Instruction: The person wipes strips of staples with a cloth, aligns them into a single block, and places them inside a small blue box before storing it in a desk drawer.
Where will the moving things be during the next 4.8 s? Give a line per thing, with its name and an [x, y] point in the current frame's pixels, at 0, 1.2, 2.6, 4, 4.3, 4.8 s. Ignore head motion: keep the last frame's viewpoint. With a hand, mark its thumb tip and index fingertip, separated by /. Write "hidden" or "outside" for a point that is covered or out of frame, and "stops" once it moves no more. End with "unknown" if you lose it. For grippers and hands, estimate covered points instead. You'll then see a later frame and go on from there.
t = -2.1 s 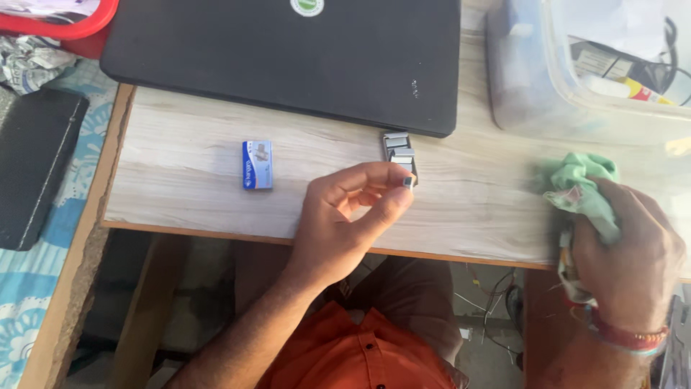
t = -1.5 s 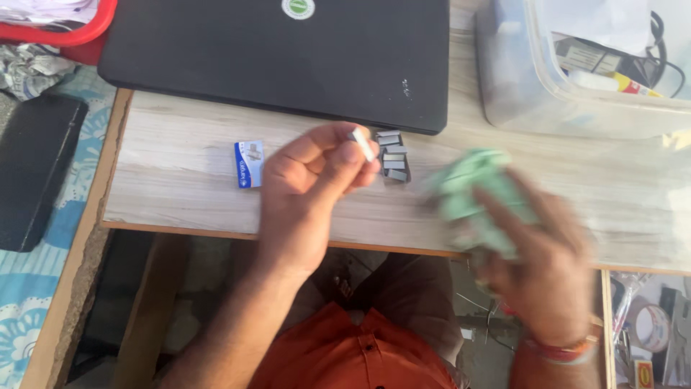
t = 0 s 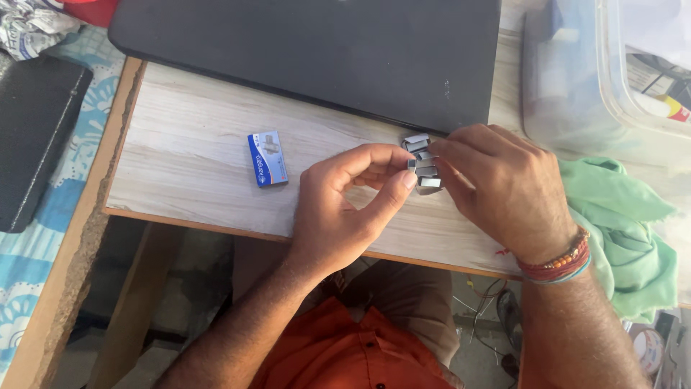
right hand: [439, 159]/[437, 146] [439, 166]/[431, 159] [450, 167]/[438, 160] [436, 172]/[437, 160] [429, 173]/[420, 157] [436, 182]/[438, 153]

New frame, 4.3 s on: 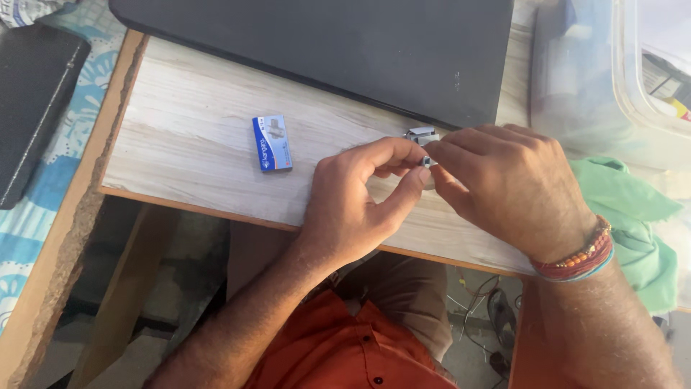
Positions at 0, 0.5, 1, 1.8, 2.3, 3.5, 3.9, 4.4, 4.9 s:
small cardboard tray of staples: [423, 153] [423, 153] [423, 153] [423, 153] [423, 153] [443, 155] [443, 158] [431, 158] [438, 165]
silver staple strip: [426, 162] [432, 161] [433, 166] [446, 173] [433, 168] [431, 168] [431, 168] [431, 168] hidden
left hand: [426, 176]/[422, 155] [429, 176]/[428, 156] [432, 184]/[436, 163] [425, 188]/[416, 118] [423, 194]/[417, 126] [424, 152]/[427, 120] [414, 146]/[423, 123] [420, 149]/[419, 124] [439, 166]/[423, 136]
right hand: [443, 166]/[434, 151] [451, 176]/[457, 146] [431, 192]/[441, 159] [460, 177]/[458, 161] [450, 178]/[446, 157] [470, 168]/[448, 137] [469, 166]/[441, 137] [468, 170]/[462, 132] [437, 195]/[458, 174]

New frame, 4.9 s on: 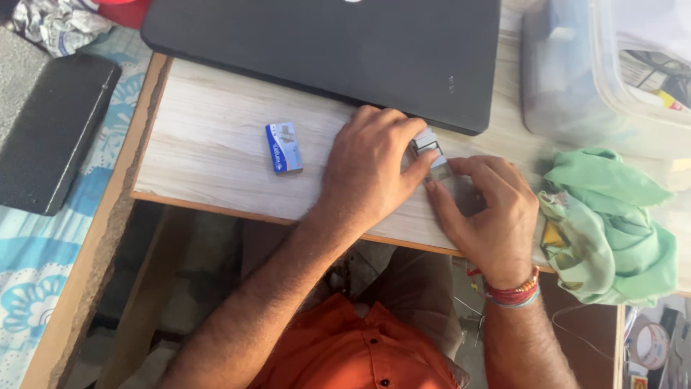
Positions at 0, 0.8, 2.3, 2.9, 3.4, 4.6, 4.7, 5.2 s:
small cardboard tray of staples: [431, 152] [434, 161] [452, 179] [447, 166] [457, 168] [451, 172] stops
left hand: [436, 157]/[419, 131] [437, 162]/[421, 135] [431, 177]/[443, 175] [433, 164]/[444, 159] [437, 167]/[448, 163] [432, 168]/[445, 167] [432, 168]/[445, 166] [433, 168]/[442, 161]
right hand: [436, 184]/[454, 163] [437, 184]/[456, 163] [455, 199]/[456, 159] [471, 170]/[457, 153] [449, 186]/[455, 145] [463, 203]/[462, 159] [457, 200]/[459, 156] [465, 179]/[459, 145]

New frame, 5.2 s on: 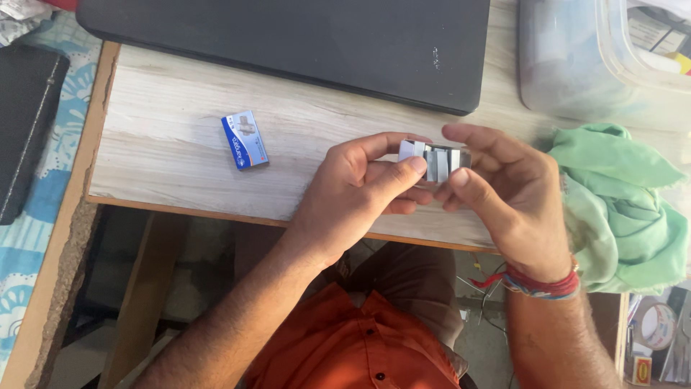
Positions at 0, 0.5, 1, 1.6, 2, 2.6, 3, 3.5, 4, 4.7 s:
small cardboard tray of staples: [434, 162] [433, 163] [433, 163] [429, 162] [430, 164] [422, 160] [416, 155] stops
silver staple strip: hidden [428, 161] [428, 161] [473, 137] [510, 137] [427, 157] [406, 149] [407, 149] [405, 147] [414, 150]
left hand: [417, 161]/[429, 151] [425, 169]/[431, 153] [422, 168]/[427, 147] [415, 165]/[423, 148] [415, 169]/[424, 152] [418, 169]/[426, 148] [408, 163]/[421, 144] stops
right hand: [454, 172]/[447, 132] [444, 171]/[436, 144] [440, 179]/[436, 140] [471, 153]/[480, 120] [493, 145]/[523, 121] [444, 159]/[438, 142] [438, 169]/[418, 141] [436, 164]/[431, 133] [429, 159]/[425, 128] [418, 168]/[420, 128]

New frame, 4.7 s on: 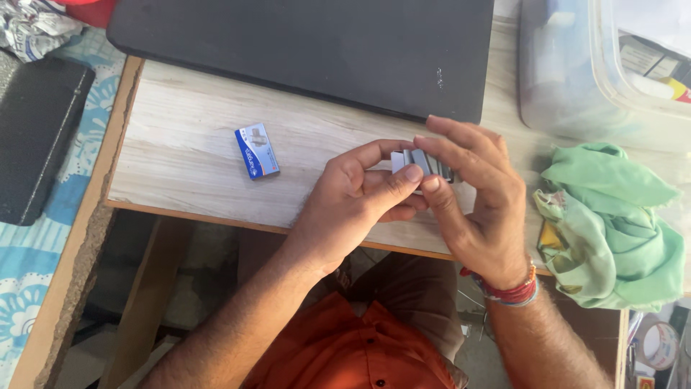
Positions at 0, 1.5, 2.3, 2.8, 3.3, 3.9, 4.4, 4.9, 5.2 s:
blue staple box sleeve: [257, 151] [257, 151] [357, 168] [398, 192] [410, 189] [429, 178] [433, 175] [439, 168] [440, 167]
small cardboard tray of staples: [423, 165] [307, 201] [271, 189] [337, 196] [353, 191] [381, 179] [389, 170] [394, 159] [395, 159]
silver staple strip: [419, 161] [302, 200] [267, 186] [334, 190] [350, 185] [383, 176] [395, 162] [398, 156] [401, 156]
left hand: [414, 169]/[424, 152] [292, 216]/[302, 189] [251, 202]/[263, 179] [323, 202]/[332, 186] [343, 196]/[351, 182] [376, 184]/[391, 159] [390, 161]/[398, 152] [387, 161]/[407, 146] [404, 156]/[410, 147]
right hand: [423, 177]/[425, 140] [413, 165]/[412, 125] [347, 195]/[331, 154] [395, 220]/[380, 174] [401, 216]/[397, 169] [424, 201]/[416, 160] [428, 195]/[423, 157] [431, 185]/[434, 131] [429, 183]/[432, 143]

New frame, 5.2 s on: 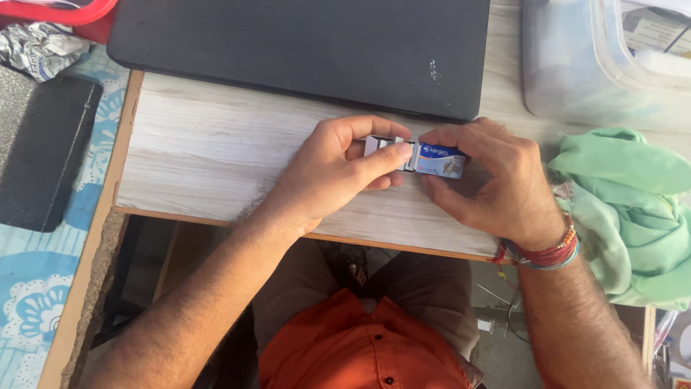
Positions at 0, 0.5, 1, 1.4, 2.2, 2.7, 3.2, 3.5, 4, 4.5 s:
blue staple box sleeve: [441, 160] [442, 159] [446, 163] [475, 153] [446, 170] stops
small cardboard tray of staples: [393, 153] [392, 155] [398, 157] [401, 156] [408, 159] [401, 158] [398, 158] [397, 160] [403, 157] [399, 161]
silver staple strip: [398, 150] [396, 152] [403, 153] [402, 151] [402, 153] [384, 157] [379, 156] [377, 161] [391, 157] [389, 161]
left hand: [400, 150]/[408, 141] [398, 151]/[407, 143] [404, 151]/[412, 142] [404, 151]/[414, 140] [382, 147]/[412, 146] [369, 145]/[409, 139] [370, 144]/[408, 142] [375, 147]/[409, 143] [380, 151]/[411, 140] [382, 156]/[411, 139]
right hand: [428, 176]/[428, 135] [429, 180]/[439, 106] [437, 178]/[436, 122] [466, 162]/[473, 114] [407, 164]/[407, 136] [392, 172]/[389, 139] [389, 169]/[377, 137] [386, 175]/[374, 138] [416, 168]/[403, 130] [397, 174]/[390, 142]

